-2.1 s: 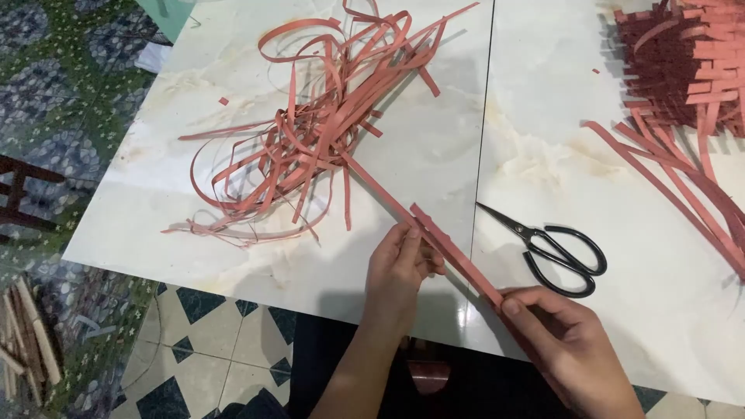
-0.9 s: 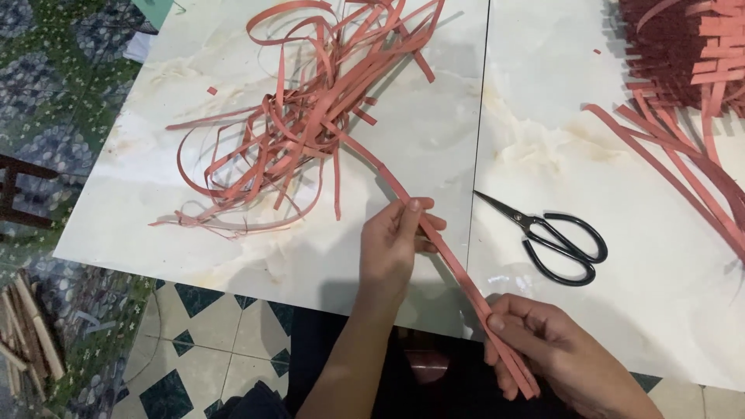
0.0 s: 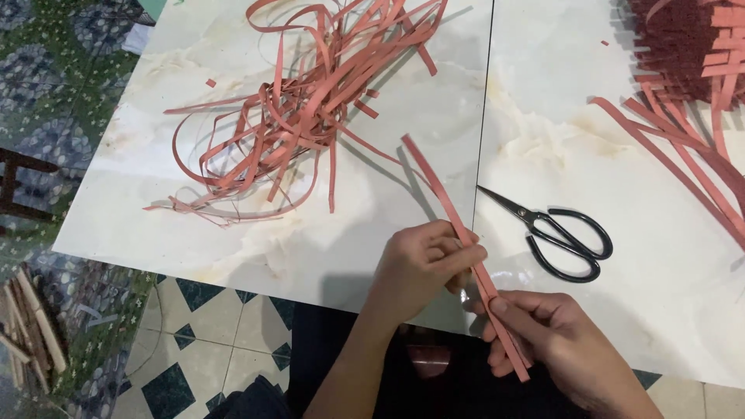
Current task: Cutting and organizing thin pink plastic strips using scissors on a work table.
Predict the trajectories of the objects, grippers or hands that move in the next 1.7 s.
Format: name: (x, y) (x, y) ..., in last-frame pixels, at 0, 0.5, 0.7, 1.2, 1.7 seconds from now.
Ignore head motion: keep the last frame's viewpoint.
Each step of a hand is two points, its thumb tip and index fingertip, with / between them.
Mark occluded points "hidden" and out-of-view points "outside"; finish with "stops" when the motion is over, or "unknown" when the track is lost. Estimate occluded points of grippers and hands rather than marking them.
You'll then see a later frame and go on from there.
left hand: (484, 252)/(446, 273) (478, 248)/(465, 258) (480, 249)/(450, 265) (470, 235)/(463, 263) (472, 226)/(484, 254)
right hand: (494, 300)/(473, 318) (507, 307)/(482, 314) (507, 302)/(509, 323) (497, 292)/(507, 320) (505, 296)/(488, 309)

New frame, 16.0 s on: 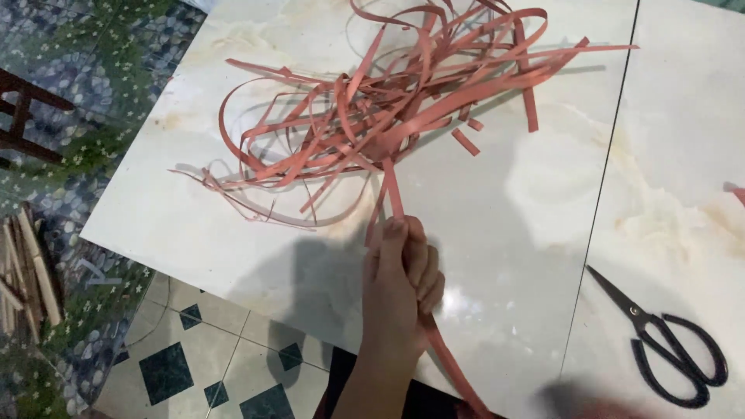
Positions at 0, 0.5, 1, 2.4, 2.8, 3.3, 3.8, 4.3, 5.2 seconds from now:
black scissors: (655, 334) (655, 334) (523, 231) (503, 223) (507, 225) (524, 208) (568, 260) (561, 262) (561, 262)
straight pink plastic strips: (426, 320) (412, 337) (396, 343) (398, 354) (398, 358) (398, 359) (475, 378) (513, 399) (738, 324)
left hand: (402, 216)/(420, 244) (395, 224)/(413, 255) (396, 233)/(410, 265) (409, 237)/(427, 273) (410, 236)/(427, 274) (411, 238)/(427, 281) (482, 310)/(501, 361) (463, 250)/(495, 288) (554, 299)/(532, 242)

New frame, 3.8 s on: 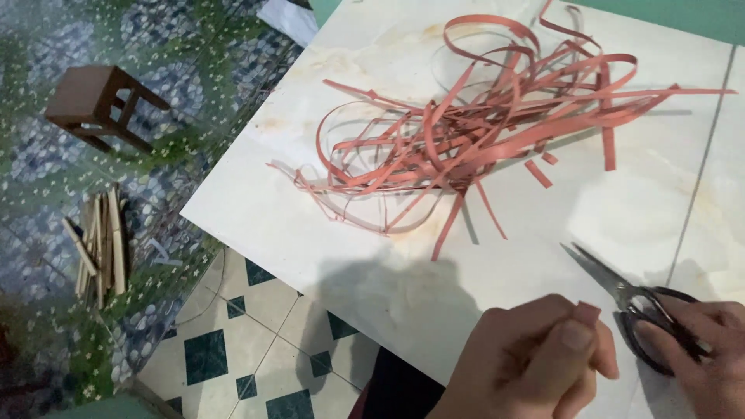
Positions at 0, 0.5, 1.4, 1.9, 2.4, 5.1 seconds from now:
straight pink plastic strips: (573, 378) (603, 412) outside outside outside hidden
left hand: (587, 312)/(598, 368) (562, 260)/(591, 300) (651, 322)/(619, 271) (554, 321)/(548, 290) (555, 327)/(552, 298) (544, 319)/(537, 291)
right hand: (645, 325)/(658, 294) (653, 371)/(640, 361) outside outside outside unknown

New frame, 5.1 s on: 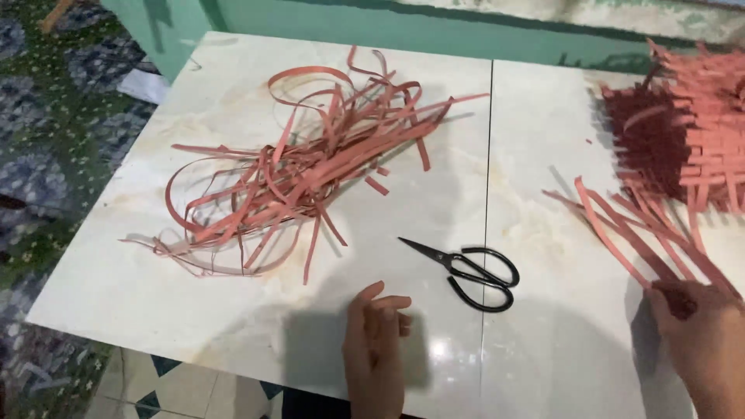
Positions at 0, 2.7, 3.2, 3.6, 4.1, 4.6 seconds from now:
tangled bundle of pink plastic strips: (303, 170) (303, 170) (303, 170) (303, 170) (331, 191) (328, 195)
left hand: (383, 311)/(384, 289) (454, 413)/(465, 408) (399, 344)/(410, 337) (298, 275)/(295, 258) (362, 316)/(359, 300) (310, 306)/(312, 304)

